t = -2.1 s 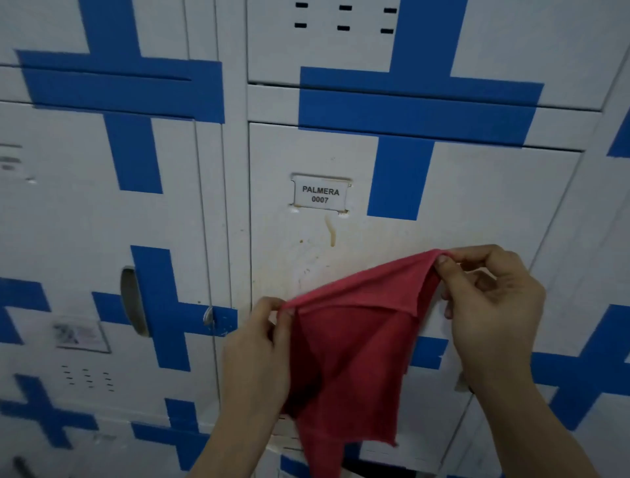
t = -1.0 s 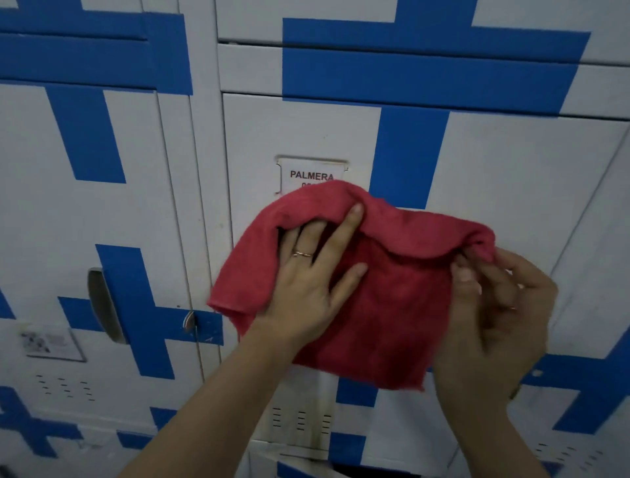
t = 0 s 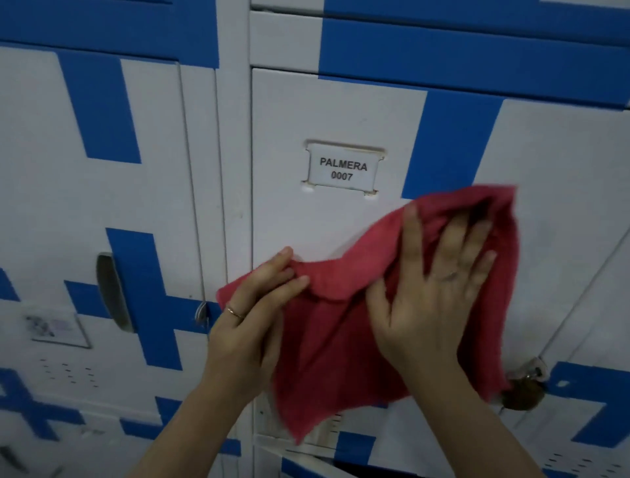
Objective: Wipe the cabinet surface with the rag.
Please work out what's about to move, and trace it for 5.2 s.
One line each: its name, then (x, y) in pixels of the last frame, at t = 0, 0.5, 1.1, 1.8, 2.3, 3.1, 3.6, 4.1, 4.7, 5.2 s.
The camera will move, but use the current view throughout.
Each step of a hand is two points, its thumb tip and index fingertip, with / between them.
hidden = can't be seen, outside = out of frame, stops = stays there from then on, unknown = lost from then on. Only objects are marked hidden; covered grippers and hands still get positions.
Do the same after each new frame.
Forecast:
red cloth rag: (366, 310) (345, 297) (269, 373) (259, 347) (293, 372) (298, 415) (307, 444) (357, 465) (358, 471) (340, 470)
left hand: (281, 295)/(305, 269) (192, 205)/(175, 156) (171, 203)/(176, 163) (171, 206)/(177, 169) (170, 208)/(169, 163) (188, 214)/(176, 169) (186, 214)/(174, 171) (185, 219)/(174, 173) stops
right hand: (373, 259)/(414, 196) (260, 249)/(312, 182) (243, 326)/(233, 290) (232, 312)/(213, 269) (254, 334)/(277, 286) (251, 402)/(264, 331) outside/(263, 368) outside/(318, 391) outside/(322, 392) (315, 442)/(313, 386)

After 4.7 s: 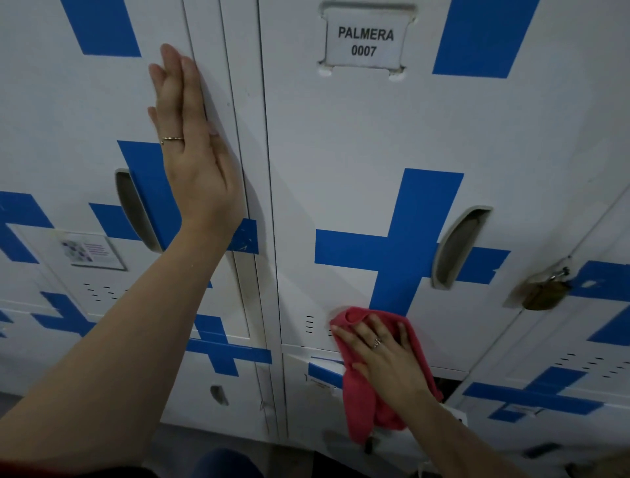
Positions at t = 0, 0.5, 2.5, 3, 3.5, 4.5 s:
red cloth rag: (379, 370) (362, 367) hidden (446, 312) (455, 285) (445, 313)
right hand: (356, 402)/(344, 306) (339, 346)/(335, 301) unknown

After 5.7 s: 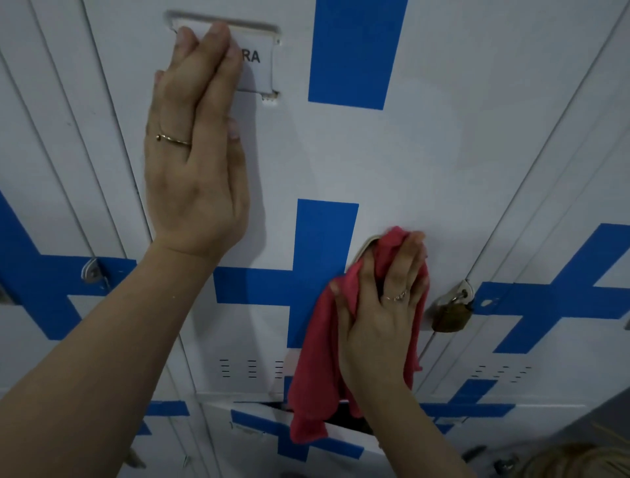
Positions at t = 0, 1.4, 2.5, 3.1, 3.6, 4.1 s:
red cloth rag: (346, 335) (354, 336) (359, 318) (340, 353) (349, 330) (337, 371)
left hand: (216, 109)/(217, 47) (212, 116)/(219, 53) (217, 117)/(233, 60) (215, 117)/(233, 62) (214, 121)/(234, 62) (214, 122)/(231, 62)
right hand: (342, 275)/(374, 236) (381, 251)/(429, 217) (381, 260)/(400, 247) (361, 292)/(382, 276) (379, 257)/(393, 239) (353, 312)/(379, 297)

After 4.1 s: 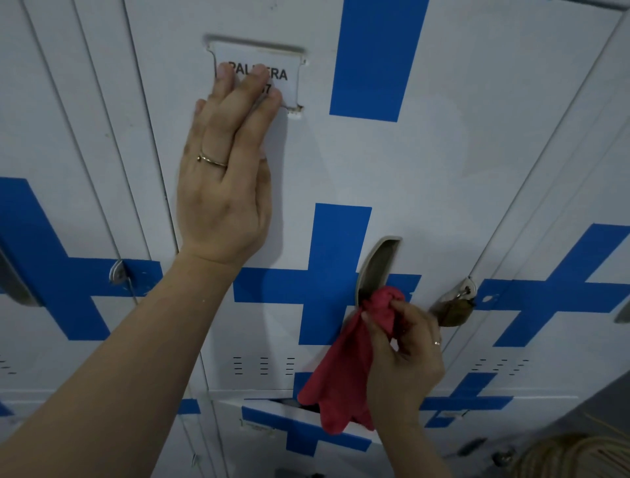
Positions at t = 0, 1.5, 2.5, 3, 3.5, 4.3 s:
red cloth rag: (349, 365) (360, 401) (346, 401) (398, 380) (364, 374) (394, 384)
right hand: (363, 309)/(388, 294) (368, 315)/(358, 304) (342, 331)/(360, 290) (414, 301)/(417, 274) (363, 325)/(371, 317) (390, 361)/(403, 340)

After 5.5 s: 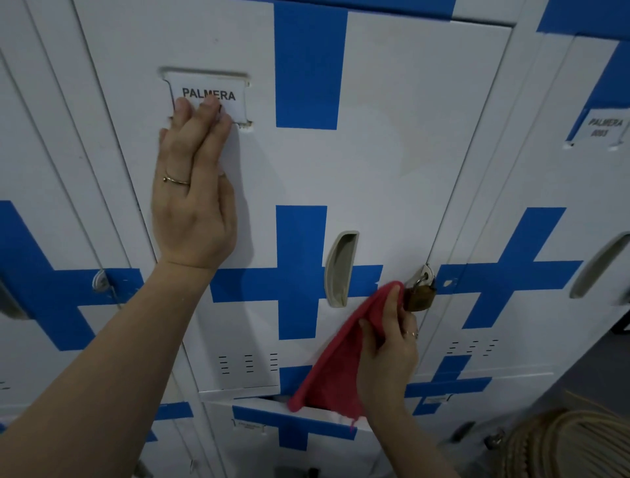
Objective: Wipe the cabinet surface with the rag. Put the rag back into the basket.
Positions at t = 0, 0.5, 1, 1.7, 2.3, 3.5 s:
red cloth rag: (349, 355) (370, 337) (511, 425) outside outside outside
left hand: (202, 156)/(206, 108) (216, 165)/(217, 110) (543, 362)/(535, 303) outside outside outside
right hand: (365, 317)/(396, 283) (386, 291)/(410, 245) (594, 318)/outside unknown

